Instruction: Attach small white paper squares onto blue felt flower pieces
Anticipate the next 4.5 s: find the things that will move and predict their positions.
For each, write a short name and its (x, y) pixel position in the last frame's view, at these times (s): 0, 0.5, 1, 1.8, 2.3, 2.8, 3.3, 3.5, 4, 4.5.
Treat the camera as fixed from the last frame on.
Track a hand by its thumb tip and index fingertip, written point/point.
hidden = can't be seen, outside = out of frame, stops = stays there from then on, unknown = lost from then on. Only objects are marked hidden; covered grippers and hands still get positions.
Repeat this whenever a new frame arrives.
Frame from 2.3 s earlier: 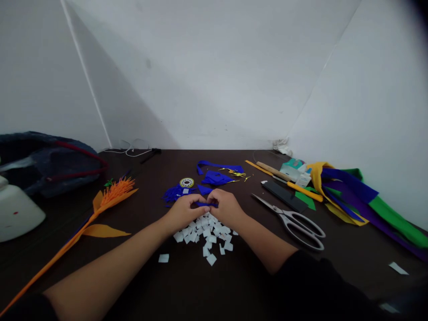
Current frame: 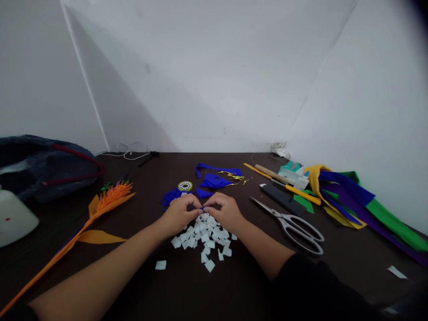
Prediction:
small blue felt piece: (202, 210) (204, 209) (204, 210) (191, 203) (188, 195) (199, 206) (202, 211) stops
left hand: (202, 211)/(201, 212) (202, 209)/(202, 211) (202, 209)/(202, 213) (191, 202)/(190, 201) (188, 197)/(187, 198) (198, 209)/(197, 211) (202, 213)/(199, 214) (202, 211)/(200, 212) stops

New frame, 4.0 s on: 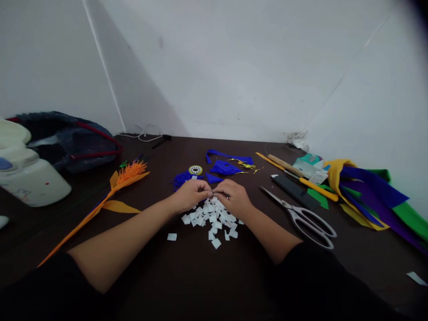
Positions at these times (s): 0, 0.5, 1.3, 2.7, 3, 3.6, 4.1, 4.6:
right hand: (216, 194)/(212, 195) (217, 195)/(214, 195) (214, 195)/(212, 196) (211, 186)/(216, 193) (214, 182)/(215, 192) (209, 188)/(216, 195) (209, 190)/(206, 186) (209, 188)/(212, 194)

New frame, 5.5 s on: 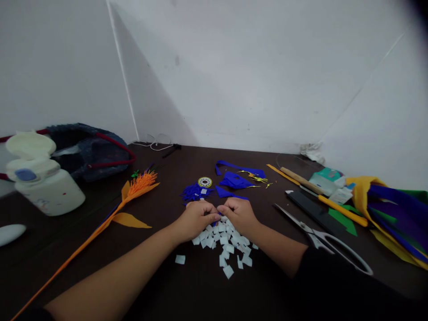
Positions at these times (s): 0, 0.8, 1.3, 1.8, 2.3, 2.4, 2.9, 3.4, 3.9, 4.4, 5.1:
right hand: (219, 206)/(227, 217) (219, 208)/(224, 216) (219, 211)/(220, 213) (219, 208)/(224, 217) (222, 207)/(218, 204) (220, 210)/(219, 208) (221, 205)/(230, 216) (221, 202)/(230, 215) (222, 205)/(219, 201) (221, 208)/(222, 211) (222, 204)/(225, 214)

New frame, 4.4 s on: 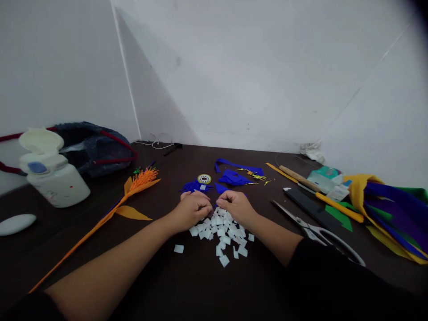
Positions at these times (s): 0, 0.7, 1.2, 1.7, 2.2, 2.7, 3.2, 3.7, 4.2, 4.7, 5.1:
left hand: (209, 208)/(211, 217) (212, 210)/(212, 215) (211, 209)/(212, 213) (208, 204)/(213, 203) (213, 204)/(213, 213) (213, 204)/(212, 214) (214, 204)/(214, 213) (214, 206)/(213, 215) (215, 207)/(211, 215) (213, 210)/(210, 215) (211, 210)/(206, 212)
right hand: (218, 201)/(219, 205) (219, 198)/(222, 207) (219, 197)/(224, 209) (221, 194)/(225, 207) (221, 193)/(220, 202) (219, 199)/(220, 202) (218, 201)/(218, 201) (219, 200)/(220, 204) (219, 197)/(221, 204) (217, 198)/(220, 208) (215, 201)/(219, 211)

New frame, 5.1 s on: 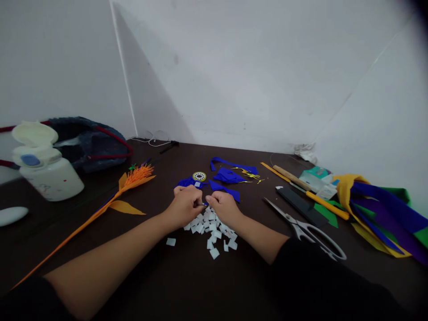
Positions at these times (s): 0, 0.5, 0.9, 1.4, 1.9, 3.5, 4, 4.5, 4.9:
small blue felt piece: (205, 205) (203, 206) (208, 202) (204, 200) (206, 203) (186, 189) hidden hidden hidden
left hand: (203, 206)/(198, 208) (202, 205)/(196, 205) (207, 205)/(206, 204) (203, 200)/(202, 205) (206, 203)/(204, 207) (186, 188)/(184, 191) (183, 184)/(185, 182) (191, 189)/(192, 186) (189, 187)/(190, 188)
right hand: (208, 197)/(212, 207) (210, 196)/(213, 207) (211, 194)/(213, 205) (214, 195)/(212, 192) (211, 197)/(212, 201) (217, 201)/(213, 200) unknown

